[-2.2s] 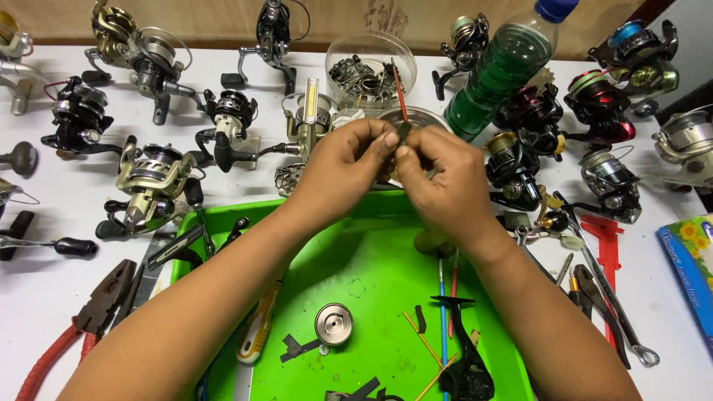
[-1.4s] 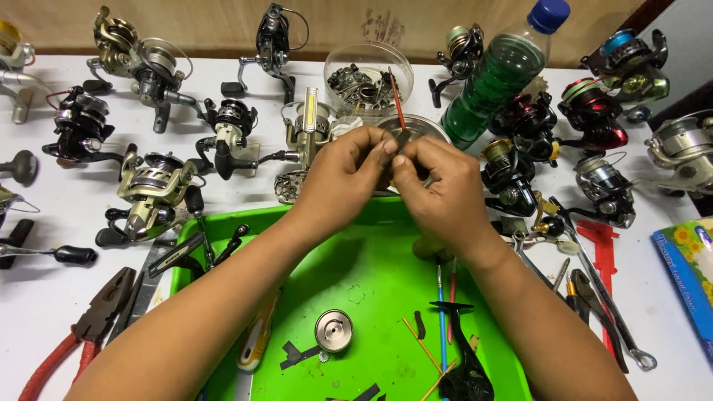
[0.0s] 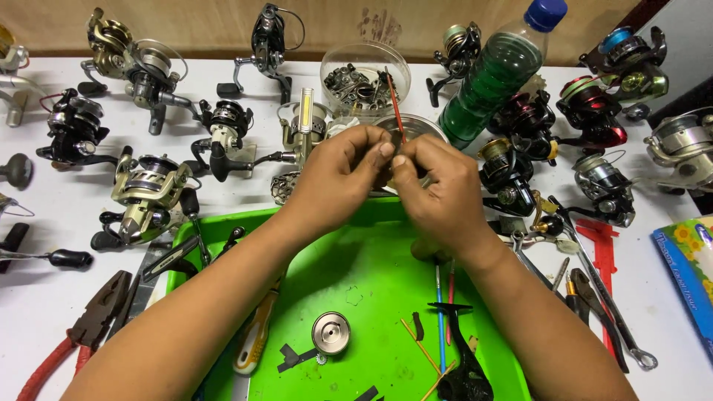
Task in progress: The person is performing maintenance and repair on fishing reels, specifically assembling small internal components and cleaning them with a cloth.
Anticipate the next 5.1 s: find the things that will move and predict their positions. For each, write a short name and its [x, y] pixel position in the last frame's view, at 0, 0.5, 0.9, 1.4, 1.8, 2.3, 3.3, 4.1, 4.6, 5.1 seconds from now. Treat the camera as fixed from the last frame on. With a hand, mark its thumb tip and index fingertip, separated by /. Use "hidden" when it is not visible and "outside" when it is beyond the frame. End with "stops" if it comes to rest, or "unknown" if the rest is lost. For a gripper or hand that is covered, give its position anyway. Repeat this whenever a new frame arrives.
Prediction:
small dark sandpaper strip: [396, 141] [394, 142] [395, 145] [394, 145] [394, 144] [395, 145] [395, 140] [394, 142] [395, 139] [381, 128]
left hand: [388, 148]/[397, 154] [386, 149]/[397, 153] [390, 147]/[401, 145] [387, 149]/[398, 150] [390, 151]/[401, 149] [389, 149]/[399, 146] [387, 148]/[396, 152] [385, 149]/[395, 149] [382, 147]/[394, 146] [379, 134]/[381, 128]
right hand: [400, 153]/[397, 173] [397, 157]/[396, 174] [405, 151]/[401, 170] [401, 154]/[397, 174] [405, 152]/[401, 170] [404, 150]/[399, 169] [400, 154]/[398, 173] [396, 153]/[397, 173] [400, 154]/[399, 174] [416, 139]/[401, 165]

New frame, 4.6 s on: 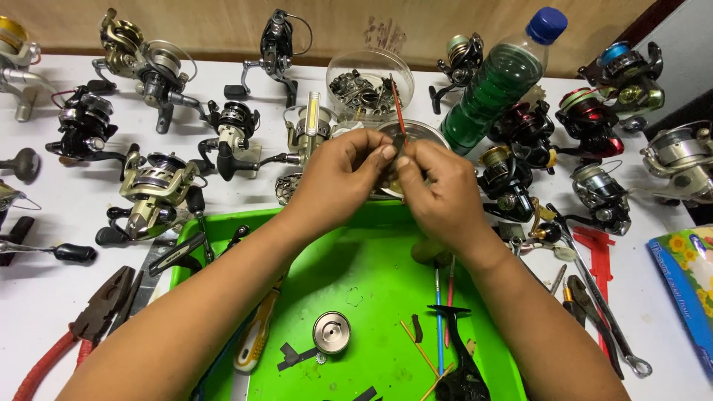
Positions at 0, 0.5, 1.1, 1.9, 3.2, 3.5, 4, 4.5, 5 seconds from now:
small dark sandpaper strip: [399, 143] [386, 131] [390, 141] [386, 133] [395, 146] [394, 147] [393, 147] [395, 144] [397, 142]
left hand: [386, 150]/[398, 150] [383, 138]/[385, 132] [386, 144]/[386, 131] [383, 136]/[386, 123] [388, 151]/[395, 142] [387, 149]/[396, 141] [393, 150]/[400, 144] [393, 149]/[400, 146] [388, 150]/[396, 154]
right hand: [404, 157]/[402, 176] [420, 143]/[405, 168] [417, 140]/[402, 140] [412, 143]/[414, 137] [407, 156]/[394, 174] [405, 156]/[399, 178] [404, 156]/[402, 177] [405, 156]/[400, 180] [401, 160]/[404, 188]

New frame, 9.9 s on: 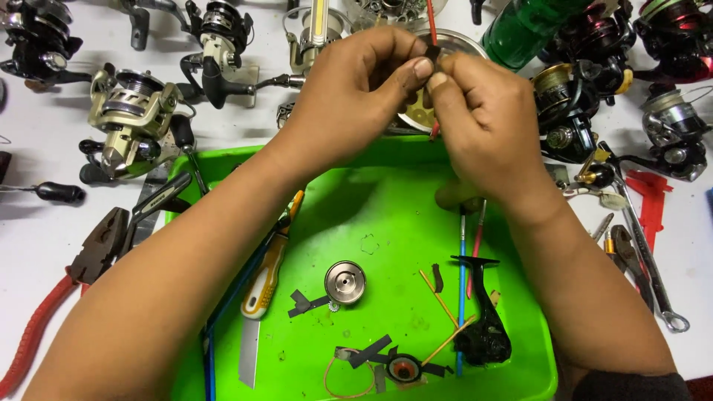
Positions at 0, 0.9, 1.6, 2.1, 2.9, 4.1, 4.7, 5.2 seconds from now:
left hand: [425, 66]/[418, 70] [430, 64]/[430, 54] [428, 58]/[421, 78] [429, 57]/[422, 76] [428, 64]/[422, 74] [432, 74]/[431, 54] [419, 59]/[420, 59] [421, 66]/[429, 73]
right hand: [439, 75]/[447, 110] [439, 75]/[445, 109] [435, 80]/[437, 114] [437, 75]/[440, 105] [433, 78]/[439, 107] [458, 61]/[441, 90] [446, 56]/[429, 84] [439, 79]/[437, 106]

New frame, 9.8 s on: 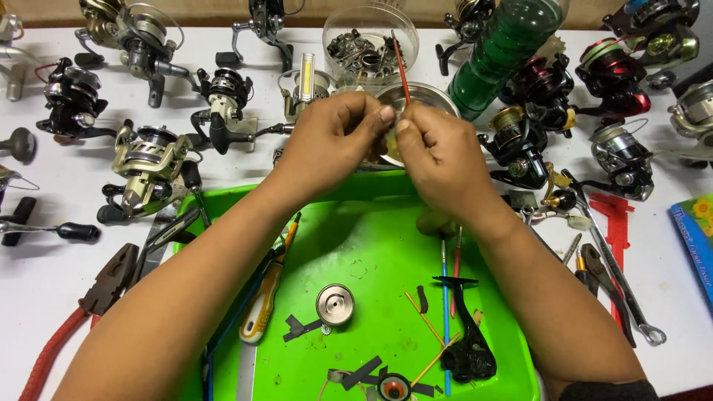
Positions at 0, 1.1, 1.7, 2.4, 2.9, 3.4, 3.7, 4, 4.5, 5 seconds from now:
small metal washer: hidden [389, 100] [400, 113] [363, 253] stops
small dark sandpaper strip: [393, 108] [373, 87] [375, 78] [347, 197] [333, 257] stops
stained white rag: hidden [347, 157] [347, 157] [347, 157] [332, 145] [291, 102] [263, 155] hidden [278, 248] hidden
left hand: [384, 110]/[388, 128] [377, 97]/[383, 108] [383, 87]/[378, 87] [330, 235]/[324, 228] [331, 186]/[316, 177] [343, 114]/[336, 68] [325, 90]/[329, 93] [331, 112]/[348, 109] [332, 128]/[327, 78] [333, 136]/[324, 148]
right hand: [403, 124]/[400, 145] [401, 108]/[400, 109] [410, 110]/[410, 116] [374, 236]/[379, 232] [359, 124]/[351, 126] [359, 72]/[349, 76] [339, 103]/[314, 50] [346, 87]/[344, 76] [342, 95]/[361, 115] [351, 156]/[335, 135]

